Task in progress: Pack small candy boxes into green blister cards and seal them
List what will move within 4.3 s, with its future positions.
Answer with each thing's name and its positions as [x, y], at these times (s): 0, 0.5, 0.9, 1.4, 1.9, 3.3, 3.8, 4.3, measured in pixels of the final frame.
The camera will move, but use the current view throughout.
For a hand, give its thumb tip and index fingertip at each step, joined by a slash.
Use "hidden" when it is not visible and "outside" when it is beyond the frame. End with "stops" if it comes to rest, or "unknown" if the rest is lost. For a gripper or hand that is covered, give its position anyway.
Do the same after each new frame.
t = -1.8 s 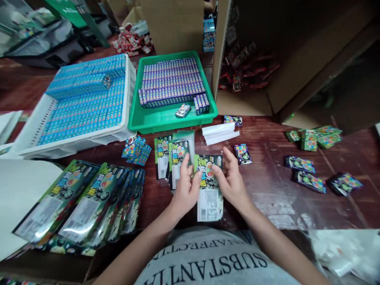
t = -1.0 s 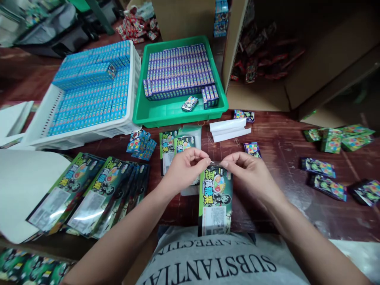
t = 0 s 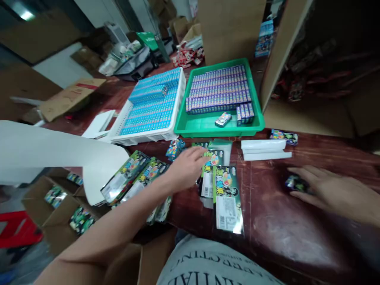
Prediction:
green blister card in clear sleeve: [227, 199] [227, 199] [227, 199] [227, 199] [227, 199] [232, 197] [235, 207] [272, 224]
blue candy box: hidden [184, 134] [276, 191] [278, 186] stops
purple candy box: [296, 184] [317, 187] [301, 193] [295, 196] stops
green candy box: outside outside outside outside [336, 218] hidden [351, 209] [351, 209]
left hand: [199, 170]/[210, 159] [193, 142]/[198, 122] [277, 202]/[304, 176] [320, 116]/[322, 95] [303, 97]/[302, 76] [242, 201]/[279, 197] [230, 205]/[261, 205] [290, 242]/[304, 250]
right hand: [293, 188]/[286, 171] [315, 202]/[312, 166] [318, 212]/[316, 171] outside [332, 228]/[334, 193] [314, 215]/[327, 176] [295, 219]/[311, 174] [275, 181]/[264, 180]

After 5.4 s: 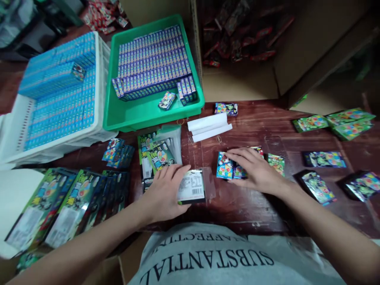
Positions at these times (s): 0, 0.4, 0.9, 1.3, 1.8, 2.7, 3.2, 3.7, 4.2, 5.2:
green blister card in clear sleeve: [183, 186] [193, 186] [207, 184] [205, 177] [214, 175] [214, 173] [215, 174] [218, 172] [213, 173] [218, 182]
blue candy box: [224, 165] [222, 184] hidden hidden hidden hidden hidden hidden hidden hidden
purple candy box: [239, 170] [237, 184] [233, 176] [231, 179] [227, 172] hidden hidden hidden hidden hidden
red candy box: [257, 152] [257, 152] [257, 152] [257, 152] [251, 166] [240, 172] [245, 168] [242, 174] [231, 169] hidden
green candy box: [275, 164] [275, 164] [275, 164] [275, 164] [271, 172] [265, 171] [265, 171] [265, 171] [265, 171] [243, 173]
left hand: [191, 203]/[191, 168] [204, 207]/[197, 169] [212, 202]/[208, 166] [213, 193]/[208, 161] [215, 191]/[211, 160] [219, 190]/[216, 158] [218, 190]/[217, 159] [221, 188]/[219, 155] [216, 188]/[213, 159] [223, 188]/[218, 159]
right hand: [231, 185]/[224, 158] [229, 195]/[214, 171] [237, 189]/[227, 163] [241, 189]/[229, 165] [258, 182]/[250, 154] [248, 188]/[241, 165] [251, 185]/[242, 164] [248, 196]/[238, 161] [268, 185]/[256, 161] [249, 187]/[232, 161]

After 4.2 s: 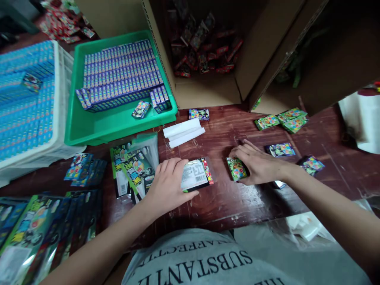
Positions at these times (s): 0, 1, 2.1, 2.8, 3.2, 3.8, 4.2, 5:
green blister card in clear sleeve: [185, 176] [193, 178] [195, 198] [192, 199] [197, 201] [186, 202] [185, 205] [185, 206]
green candy box: [236, 168] [214, 172] [194, 163] [192, 166] [191, 172] hidden hidden hidden
left hand: [195, 191]/[189, 163] [200, 190]/[192, 162] [186, 179]/[188, 173] [182, 183]/[181, 175] [186, 190]/[181, 179] [175, 188]/[173, 173] [170, 176]/[170, 179] [175, 178]/[176, 177]
right hand: [240, 180]/[228, 160] [222, 184]/[203, 162] [205, 163]/[202, 154] [204, 167]/[199, 162] [187, 172]/[186, 171] [191, 184]/[186, 175] [196, 181]/[196, 175] [189, 177]/[190, 178]

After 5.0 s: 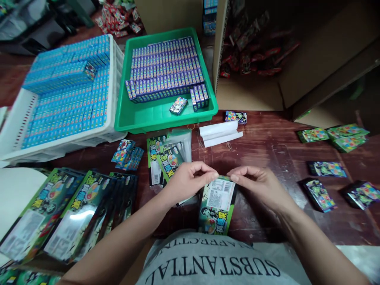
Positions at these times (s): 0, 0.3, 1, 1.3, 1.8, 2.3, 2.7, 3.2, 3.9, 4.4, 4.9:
green blister card in clear sleeve: [217, 205] [217, 202] [216, 195] [216, 195] [216, 195] [216, 195] [216, 195] [222, 204] [222, 213] [205, 167] [224, 214]
white label sheet: [220, 133] [220, 133] [224, 141] stops
left hand: [217, 176]/[215, 175] [219, 173]/[219, 173] [208, 128]/[208, 112] [212, 129]/[211, 114] [212, 131]/[211, 117] [213, 131]/[212, 118] [199, 154]/[205, 136] [223, 175]/[230, 174] [235, 194]/[233, 178] [184, 168]/[178, 149] [214, 206]/[206, 196]
right hand: [232, 178]/[230, 178] [236, 151]/[228, 148] [230, 128]/[223, 115] [226, 126]/[223, 126] [235, 124]/[229, 109] [234, 130]/[229, 111] [257, 140]/[252, 124] [242, 178]/[235, 158] [240, 189]/[238, 160] [294, 192]/[294, 193] [259, 189]/[270, 158]

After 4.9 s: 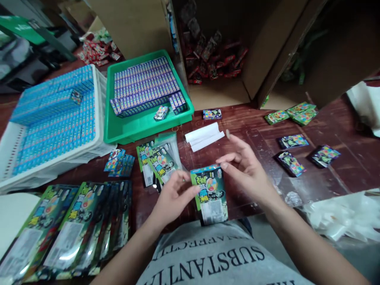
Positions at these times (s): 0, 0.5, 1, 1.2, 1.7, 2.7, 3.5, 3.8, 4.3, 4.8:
green blister card in clear sleeve: [210, 195] [213, 200] [215, 201] [215, 200] [165, 183] [77, 225] stops
green blister card in clear sleeve: hidden hidden hidden hidden hidden [152, 195] [158, 209] [144, 210] [156, 180] [169, 180]
left hand: [198, 187]/[191, 181] [205, 183]/[205, 169] [212, 183]/[213, 175] [211, 182]/[213, 174] [172, 215]/[141, 178] [147, 184]/[145, 173] [164, 192]/[169, 186] [162, 197]/[164, 186] [150, 168]/[153, 165] [155, 174]/[148, 160]
right hand: [227, 161]/[232, 137] [226, 173]/[227, 144] [224, 176]/[227, 176] [221, 173]/[220, 167] [164, 172]/[165, 163] [162, 216]/[156, 184] [163, 183]/[161, 173] [149, 194]/[160, 192] [157, 168]/[162, 166] [169, 154]/[171, 145]

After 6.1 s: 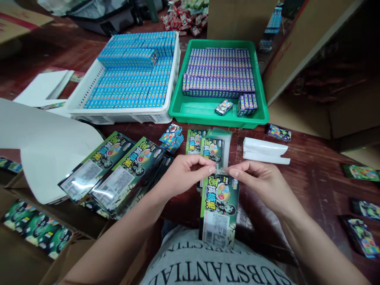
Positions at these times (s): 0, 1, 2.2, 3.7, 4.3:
green blister card in clear sleeve: [220, 208] [212, 191] hidden hidden hidden
cardboard carton of red candy boxes: [315, 59] [315, 59] [315, 59] outside outside
purple candy box: [363, 239] [363, 239] [285, 185] hidden hidden
left hand: [215, 170]/[215, 171] [215, 156]/[213, 161] [279, 171]/[293, 167] unknown
right hand: [231, 172]/[230, 174] [228, 219]/[231, 229] [313, 173]/[300, 157] unknown

